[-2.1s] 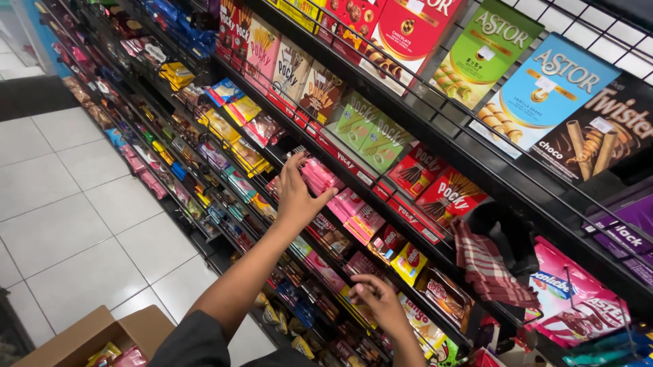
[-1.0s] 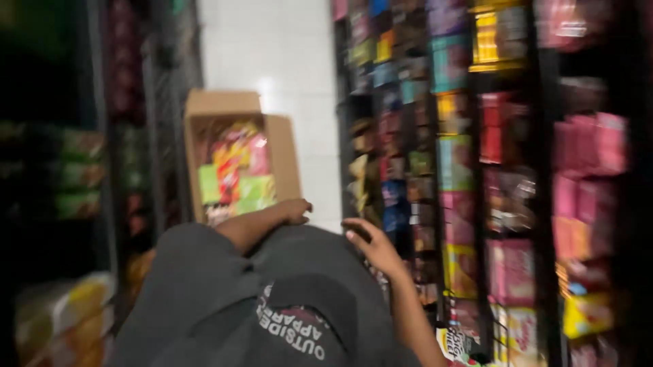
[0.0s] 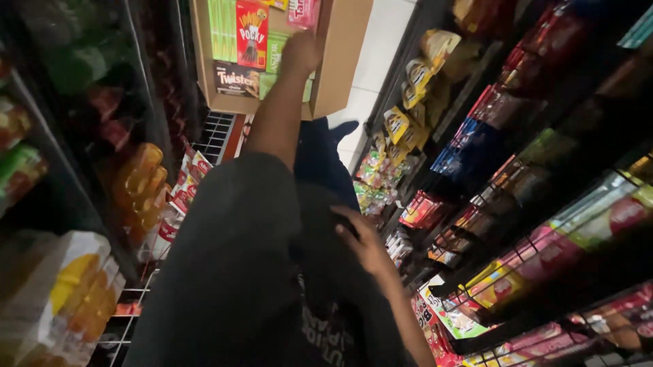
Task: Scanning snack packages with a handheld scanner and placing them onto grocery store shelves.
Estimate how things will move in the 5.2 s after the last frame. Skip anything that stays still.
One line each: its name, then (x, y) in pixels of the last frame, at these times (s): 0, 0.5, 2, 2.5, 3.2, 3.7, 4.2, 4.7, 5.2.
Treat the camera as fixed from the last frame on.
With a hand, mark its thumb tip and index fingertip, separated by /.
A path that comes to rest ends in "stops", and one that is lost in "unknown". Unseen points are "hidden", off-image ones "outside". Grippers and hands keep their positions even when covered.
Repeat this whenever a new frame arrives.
pink Tango wafer pack: (303, 10) outside outside hidden hidden hidden hidden hidden hidden
left hand: (319, 37)/(311, 39) (318, 8)/(306, 1) (446, 287)/(455, 266) outside outside outside outside outside outside
right hand: (338, 228)/(335, 209) (334, 230)/(332, 211) outside unknown

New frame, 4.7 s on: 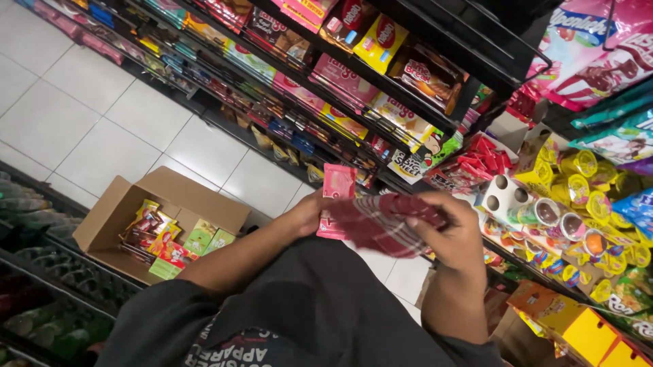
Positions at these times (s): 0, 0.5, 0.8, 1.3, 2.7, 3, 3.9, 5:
pink Tango wafer pack: (337, 199) (352, 198) (346, 194) (354, 195) (302, 156) (306, 156) (320, 155) (333, 172)
red plaid cloth: (383, 222) (341, 206) (342, 196) (354, 185) (439, 96) (485, 1) outside outside
black handheld barcode scanner: outside outside outside outside outside outside outside (394, 218)
left hand: (341, 202)/(350, 184) (352, 187)/(365, 194) (345, 186)/(358, 188) (326, 157)/(364, 172) (295, 148)/(316, 132) (300, 148)/(320, 131) (316, 153)/(325, 139) (349, 168)/(332, 154)
right hand: (409, 221)/(414, 202) (338, 219)/(344, 195) (346, 220)/(344, 196) (362, 212)/(345, 186) (445, 125)/(454, 107) (516, 11)/outside outside (404, 239)/(420, 209)

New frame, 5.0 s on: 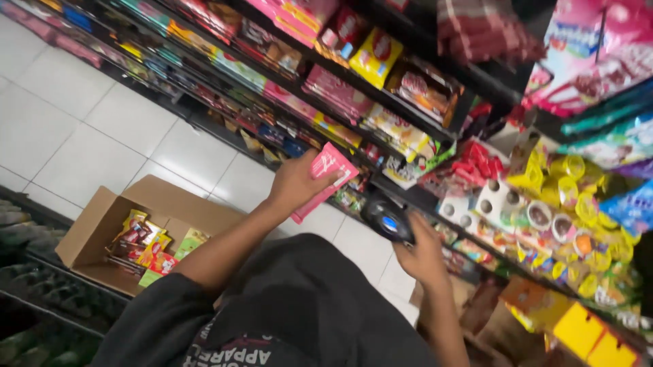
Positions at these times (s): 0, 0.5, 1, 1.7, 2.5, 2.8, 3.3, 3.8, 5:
pink Tango wafer pack: (324, 179) (328, 185) (325, 187) (335, 191) (341, 189) (339, 191) (332, 193) (311, 188) (316, 220)
black handheld barcode scanner: (389, 219) (373, 214) (372, 205) (344, 235) (357, 221) (338, 231) (342, 234) (375, 215) (375, 220)
left hand: (340, 175)/(321, 160) (338, 184)/(321, 165) (333, 184)/(317, 162) (339, 196)/(328, 177) (336, 200)/(334, 181) (343, 201)/(336, 181) (341, 188)/(333, 176) (315, 163)/(311, 168) (329, 195)/(333, 187)
right hand: (400, 241)/(414, 211) (379, 235)/(388, 218) (375, 226)/(380, 203) (361, 250)/(346, 225) (350, 245)/(349, 194) (342, 249)/(333, 225) (345, 250)/(336, 222) (391, 227)/(389, 209) (390, 232)/(385, 210)

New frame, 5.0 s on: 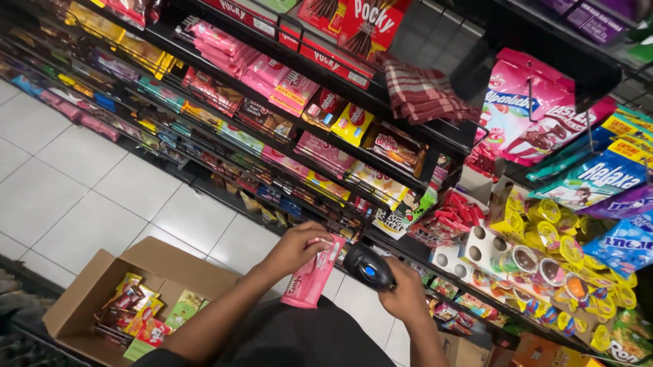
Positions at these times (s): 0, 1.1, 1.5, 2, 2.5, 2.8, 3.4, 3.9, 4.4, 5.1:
pink Tango wafer pack: (314, 270) (317, 275) (317, 276) (312, 261) (312, 236) (316, 220) (313, 223) (311, 236) (310, 237) (307, 218)
black handheld barcode scanner: (368, 268) (375, 268) (369, 271) (366, 255) (364, 228) (348, 223) (362, 218) (353, 242) (352, 242) (487, 193)
left hand: (327, 246)/(330, 238) (331, 261)/(337, 241) (329, 260)/(336, 236) (323, 244)/(331, 225) (322, 222)/(327, 202) (324, 214)/(330, 196) (319, 213)/(326, 192) (321, 233)/(326, 209) (315, 234)/(325, 209) (313, 202)/(307, 180)
right hand: (385, 282)/(379, 260) (390, 281)/(386, 258) (385, 284)/(379, 262) (386, 269)/(375, 244) (380, 243)/(373, 219) (360, 228)/(358, 211) (372, 240)/(374, 213) (360, 256)/(362, 240) (357, 256)/(358, 235) (481, 209)/(482, 197)

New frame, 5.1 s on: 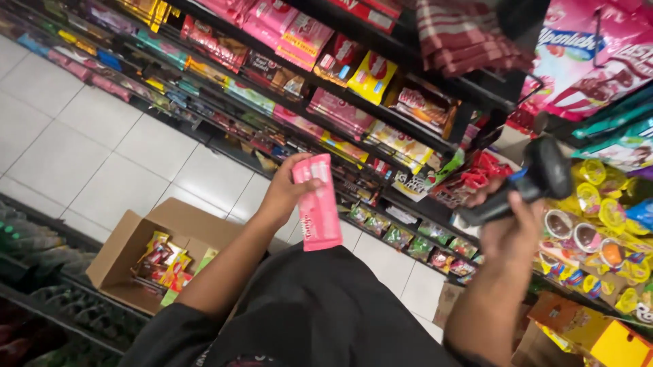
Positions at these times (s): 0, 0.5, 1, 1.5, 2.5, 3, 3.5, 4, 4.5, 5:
pink Tango wafer pack: (317, 202) (328, 181) (297, 187) (279, 207) (252, 127) (226, 37) outside outside outside outside
black handheld barcode scanner: (531, 181) outside outside stops
left hand: (323, 185)/(316, 160) (307, 161)/(299, 145) (283, 166)/(273, 159) (285, 189)/(311, 185) (197, 158)/(214, 136) (204, 69)/(212, 49) (178, 14)/outside (194, 12)/outside outside outside
right hand: (518, 195)/(518, 180) (548, 5)/outside outside (357, 187)/(356, 182) (302, 109)/(300, 107) (326, 74)/(317, 70) (338, 86)/(330, 82) (335, 92)/(327, 88) (338, 95)/(329, 93) (343, 101)/(335, 99)

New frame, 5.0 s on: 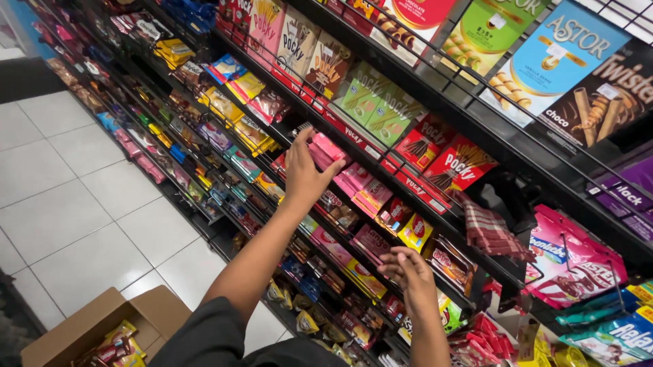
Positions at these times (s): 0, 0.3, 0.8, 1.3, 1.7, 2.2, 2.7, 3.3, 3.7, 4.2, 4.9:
pink Tango wafer pack: (328, 149) (328, 150) (342, 161) (342, 161) hidden hidden hidden hidden hidden hidden hidden
open cardboard box of snacks: (112, 334) (112, 334) (112, 334) (112, 334) (112, 334) (112, 334) (112, 334) (161, 330) (175, 326) (176, 340) (176, 340)
small dark red wafer packet: hidden hidden hidden hidden (157, 318) (157, 318) (157, 318) (157, 318) (157, 318) (163, 305) (189, 335)
left hand: (343, 163)/(309, 128) (343, 165)/(311, 129) (326, 198)/(303, 180) (269, 334)/(271, 323) outside (198, 353)/(191, 353) (208, 363)/(202, 365) outside/(204, 366) outside (168, 312)/(162, 304) (190, 344)/(191, 330)
right hand: (402, 256)/(393, 250) (403, 260)/(394, 256) (395, 269)/(388, 264) (283, 331)/(281, 328) (267, 342)/(268, 340) (267, 353)/(267, 353) (254, 359)/(254, 355) outside/(267, 365) outside outside outside

